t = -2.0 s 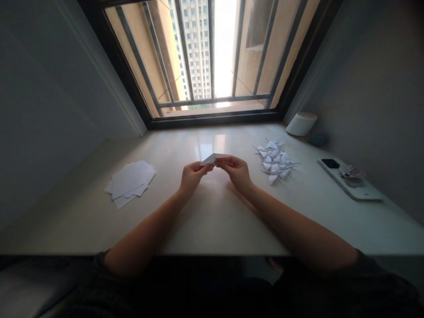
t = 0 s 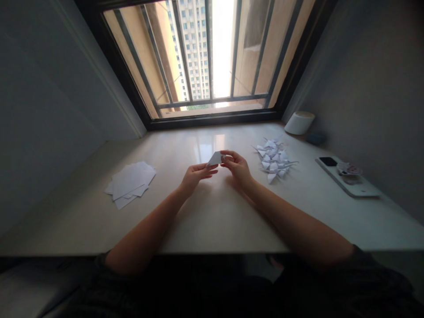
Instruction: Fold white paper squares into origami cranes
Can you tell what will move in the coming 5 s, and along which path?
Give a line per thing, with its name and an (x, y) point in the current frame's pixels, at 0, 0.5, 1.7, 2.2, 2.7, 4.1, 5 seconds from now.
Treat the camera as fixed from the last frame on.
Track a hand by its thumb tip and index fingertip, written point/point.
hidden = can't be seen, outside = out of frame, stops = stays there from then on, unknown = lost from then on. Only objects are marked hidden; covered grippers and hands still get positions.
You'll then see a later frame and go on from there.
left hand: (214, 166)/(217, 164) (217, 171)/(220, 167) (212, 165)/(202, 149) (214, 169)/(212, 159) (211, 165)/(210, 159) (209, 163)/(207, 162) (208, 163)/(206, 161)
right hand: (222, 158)/(221, 153) (226, 156)/(226, 148) (216, 162)/(216, 156) (216, 162)/(215, 160) (213, 166)/(212, 161) (216, 163)/(216, 161) (216, 162)/(216, 157)

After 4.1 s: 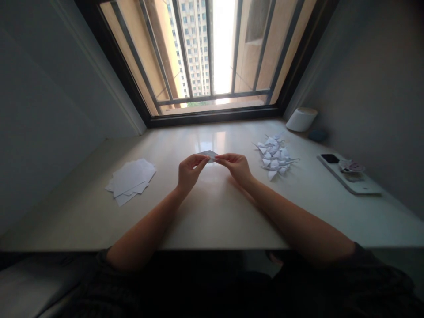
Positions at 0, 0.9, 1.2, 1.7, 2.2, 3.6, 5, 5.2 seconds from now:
left hand: (209, 160)/(208, 159) (208, 160)/(207, 158) (208, 160)/(207, 158) (209, 160)/(207, 158) (209, 160)/(207, 159) (208, 159)/(205, 159) (211, 162)/(198, 149) (212, 164)/(201, 150)

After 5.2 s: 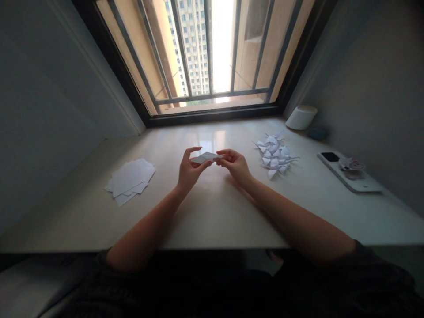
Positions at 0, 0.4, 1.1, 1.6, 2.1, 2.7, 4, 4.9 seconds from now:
left hand: (212, 163)/(201, 149) (210, 160)/(201, 153) (209, 159)/(198, 154) (213, 163)/(205, 155) (211, 161)/(209, 162) (211, 161)/(208, 162) (207, 158)/(206, 155) (205, 157)/(205, 159)

